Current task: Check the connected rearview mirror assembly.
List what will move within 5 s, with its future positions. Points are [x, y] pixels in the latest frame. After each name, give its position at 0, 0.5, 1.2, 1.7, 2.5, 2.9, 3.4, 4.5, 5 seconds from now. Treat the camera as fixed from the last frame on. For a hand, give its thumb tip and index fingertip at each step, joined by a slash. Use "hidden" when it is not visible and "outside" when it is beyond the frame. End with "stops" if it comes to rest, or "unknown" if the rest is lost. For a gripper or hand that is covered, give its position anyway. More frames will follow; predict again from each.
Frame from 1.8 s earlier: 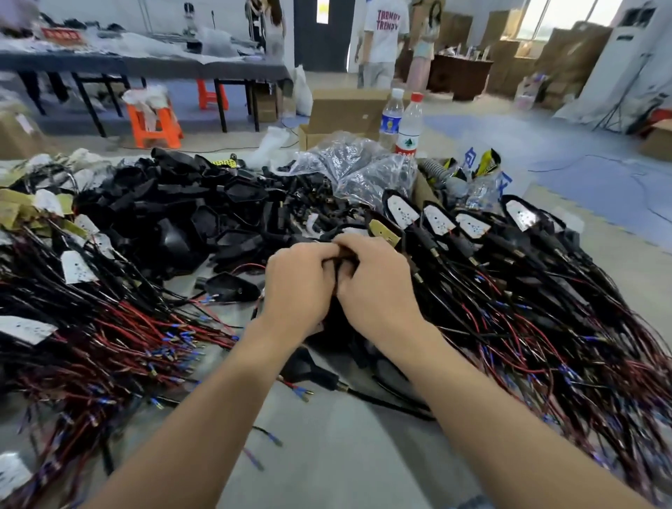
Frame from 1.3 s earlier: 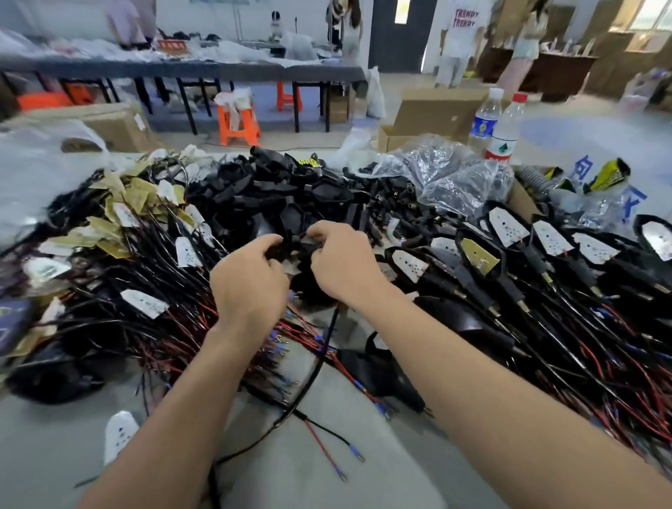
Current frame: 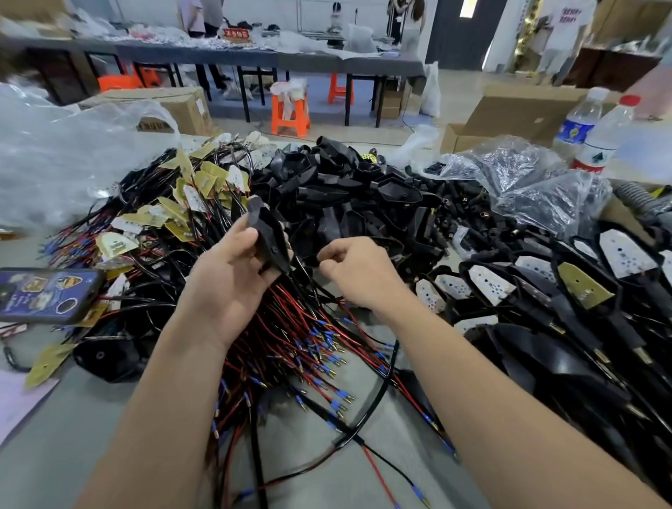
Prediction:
black plastic mirror housing: [269, 235] [256, 237] [317, 256] [314, 275] [329, 264] [347, 291] [338, 283] [312, 260] [337, 289]
LED board with red and black cable: [304, 275] [309, 269] [374, 206] [396, 246] [380, 256] [436, 223] [440, 234] [424, 248] [460, 247]
left hand: [255, 234]/[272, 210] [238, 231]/[260, 216] [307, 253]/[326, 231] [310, 249]/[342, 253] [320, 251]/[346, 260] [345, 280]/[366, 284] [342, 275]/[360, 280] [300, 249]/[332, 252] [337, 275]/[355, 293]
right hand: [325, 264]/[316, 262] [319, 274]/[322, 283] [376, 221]/[365, 223] [378, 259]/[376, 259] [356, 290]/[358, 274] [394, 258]/[392, 256] [378, 274]/[384, 261] [382, 271]/[372, 276] [382, 266]/[378, 261]

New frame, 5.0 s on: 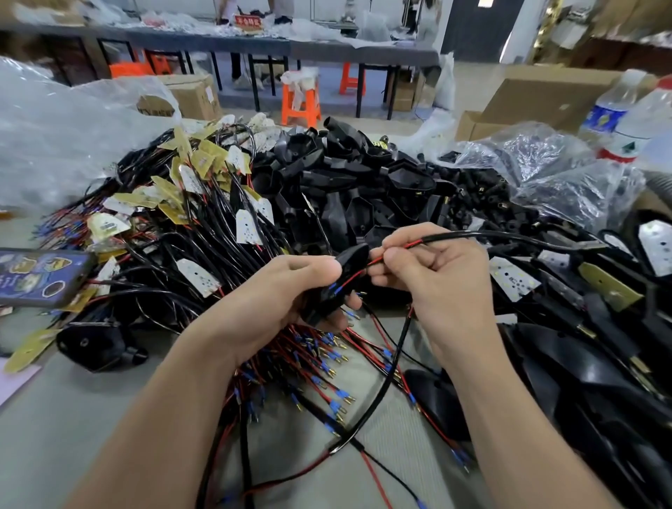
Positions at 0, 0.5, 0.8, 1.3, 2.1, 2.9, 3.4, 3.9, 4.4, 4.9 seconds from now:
black plastic mirror housing: [338, 279] [344, 254] [358, 260] [352, 249] [365, 247] [368, 257] [439, 217] [423, 273] [368, 281] [318, 233]
LED board with red and black cable: [478, 235] [484, 252] [473, 267] [461, 281] [441, 251] [407, 253] [368, 222] [416, 338] [376, 342] [361, 264]
left hand: [338, 263]/[358, 284] [354, 284]/[347, 253] [358, 255]/[370, 251] [339, 295]/[363, 270] [257, 228]/[279, 216] [263, 227]/[281, 217] [253, 243]/[268, 233] [295, 216]/[341, 257] [374, 282]/[381, 261] [309, 232]/[326, 226]
right hand: [389, 255]/[384, 249] [377, 262]/[373, 256] [353, 275]/[350, 278] [377, 277]/[395, 249] [396, 255]/[395, 259] [337, 285]/[343, 261] [460, 215]/[436, 210] [414, 238]/[399, 241] [355, 253]/[348, 246] [358, 270]/[356, 272]

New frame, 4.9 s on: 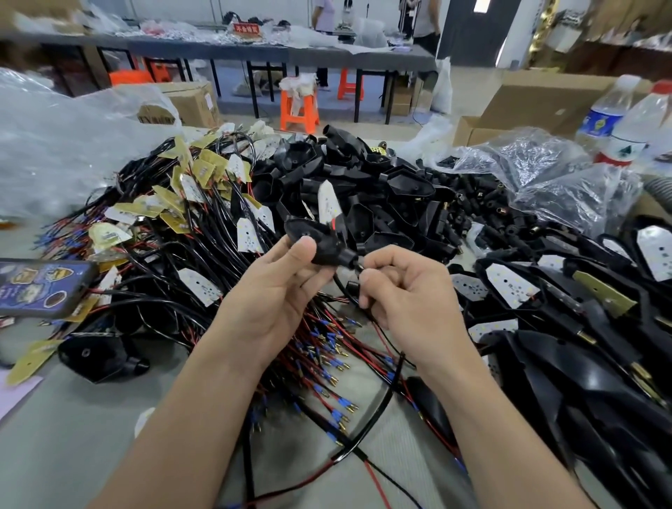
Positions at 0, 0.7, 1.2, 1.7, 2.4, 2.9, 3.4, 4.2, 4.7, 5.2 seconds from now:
black plastic mirror housing: [320, 242] [318, 247] [314, 249] [346, 279] [342, 275] [285, 247] [315, 238] [383, 395] [370, 395] [360, 369]
LED board with red and black cable: [363, 273] [366, 303] [367, 296] [377, 340] [373, 340] [357, 278] [361, 191] [326, 279] [306, 277] [327, 281]
left hand: [311, 241]/[327, 235] [299, 230]/[337, 237] [306, 246]/[316, 226] [347, 276]/[359, 247] [337, 275]/[353, 253] [278, 250]/[282, 226] [307, 258]/[290, 244] [320, 253]/[333, 249] [296, 244]/[305, 235] [313, 249]/[325, 245]
right hand: [360, 278]/[358, 281] [352, 280]/[343, 298] [362, 282]/[353, 293] [368, 262]/[352, 259] [348, 298]/[349, 288] [359, 287]/[359, 294] [373, 193]/[344, 183] [356, 336]/[333, 333] [354, 339]/[334, 312] [338, 323]/[327, 303]

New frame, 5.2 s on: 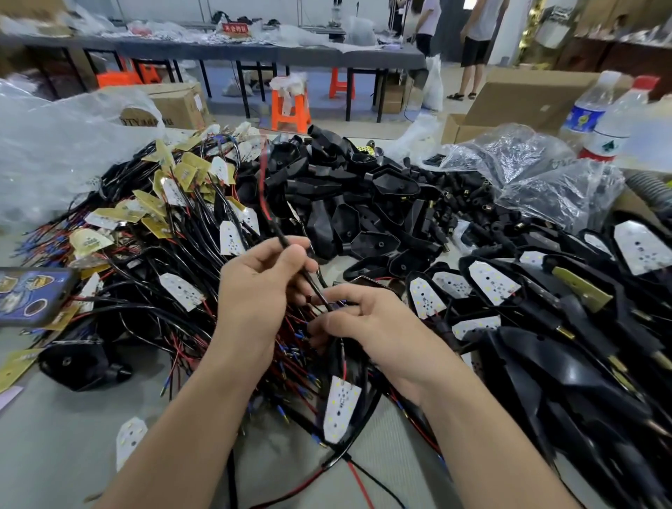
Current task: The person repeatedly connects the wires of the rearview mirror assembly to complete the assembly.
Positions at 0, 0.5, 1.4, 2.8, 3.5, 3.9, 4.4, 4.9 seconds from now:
black plastic mirror housing: [344, 369] [334, 335] [339, 290] [342, 312] [370, 479] [315, 496] [313, 481] [295, 493]
LED board with red and black cable: [311, 282] [295, 260] [371, 229] [390, 248] [319, 354] [315, 372] [325, 353] [292, 375]
left hand: [296, 251]/[307, 247] [269, 235]/[277, 229] [346, 274]/[315, 296] [347, 286]/[352, 285] [316, 271]/[320, 263] [345, 302]/[349, 295] [321, 274]/[324, 274] [326, 276]/[344, 264]
right hand: [322, 325]/[310, 304] [324, 348]/[309, 315] [342, 297]/[333, 271] [377, 267]/[377, 268] [333, 417]/[339, 410] [349, 281]/[343, 292] [370, 271]/[360, 285] [377, 247]/[386, 246]

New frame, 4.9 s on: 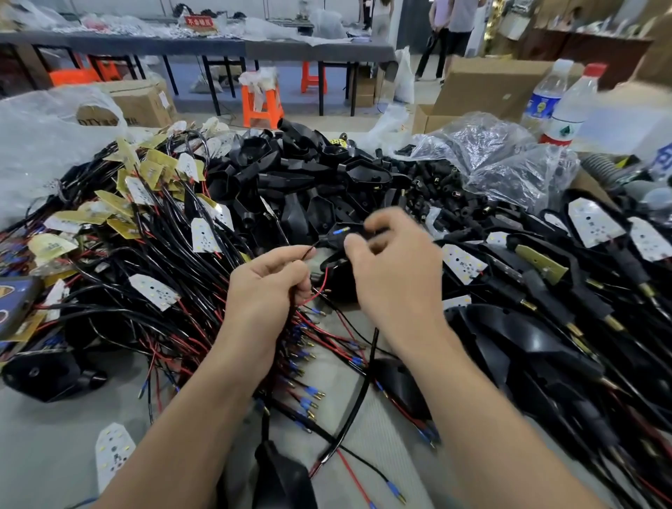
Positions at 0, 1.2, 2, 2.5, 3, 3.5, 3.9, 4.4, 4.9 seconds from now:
LED board with red and black cable: [273, 367] [261, 385] [262, 390] [263, 389] [270, 383] [264, 379] [290, 353] [293, 353] [296, 355]
black cylindrical connector with brass tip: [338, 240] [347, 239] [361, 254] [340, 260] [339, 269] [336, 282] [363, 262] [362, 264] [358, 264]
left hand: [302, 267]/[318, 255] [293, 257]/[298, 247] [310, 262]/[316, 260] [327, 275]/[319, 243] [325, 288]/[330, 286] [319, 265]/[342, 288] [314, 277]/[315, 252] [289, 247]/[297, 231] [313, 264]/[325, 257]
right hand: [349, 236]/[358, 235] [367, 248]/[364, 232] [369, 255]/[378, 246] [351, 258]/[361, 251] [351, 256]/[350, 258] [353, 257]/[336, 264] [388, 250]/[372, 250] stops

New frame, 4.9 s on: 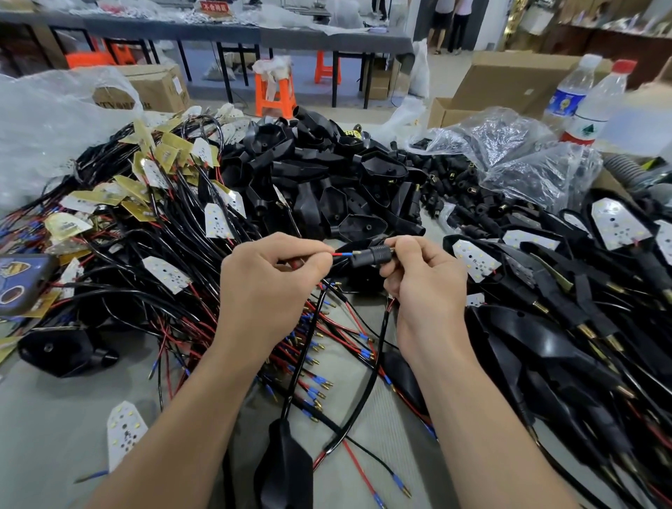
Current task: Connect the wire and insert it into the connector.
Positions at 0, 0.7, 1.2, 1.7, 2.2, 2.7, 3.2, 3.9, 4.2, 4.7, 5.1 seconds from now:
black plastic mirror housing: [284, 468] [285, 465] [284, 465] [283, 468] [285, 470] [283, 468] [286, 472] [286, 473] [282, 472] [267, 478] [295, 458]
LED board with red and black cable: [306, 344] [310, 344] [315, 341] [311, 344] [305, 344] [313, 340] [303, 345] [309, 344] [296, 356] [311, 341] [333, 333]
black cylindrical connector with brass tip: [371, 256] [357, 259] [362, 256] [354, 256] [364, 257] [370, 252] [367, 257] [370, 269] [375, 272] [370, 272] [403, 267]
left hand: [326, 253]/[339, 247] [327, 262]/[334, 260] [324, 252]/[326, 250] [340, 273]/[330, 258] [342, 272]/[331, 263] [340, 269]/[344, 266] [349, 279]/[355, 275] [364, 277]/[358, 297] [374, 290]/[365, 305] [360, 278]/[354, 323] [363, 301]/[366, 296]
right hand: [399, 242]/[384, 244] [386, 242]/[373, 249] [387, 241]/[375, 246] [375, 239]/[364, 246] [385, 241]/[379, 246] [389, 240]/[386, 243] [382, 244]/[379, 244] [402, 225]/[396, 237] [416, 212]/[405, 229] [406, 223]/[396, 234] [445, 227]/[439, 234]

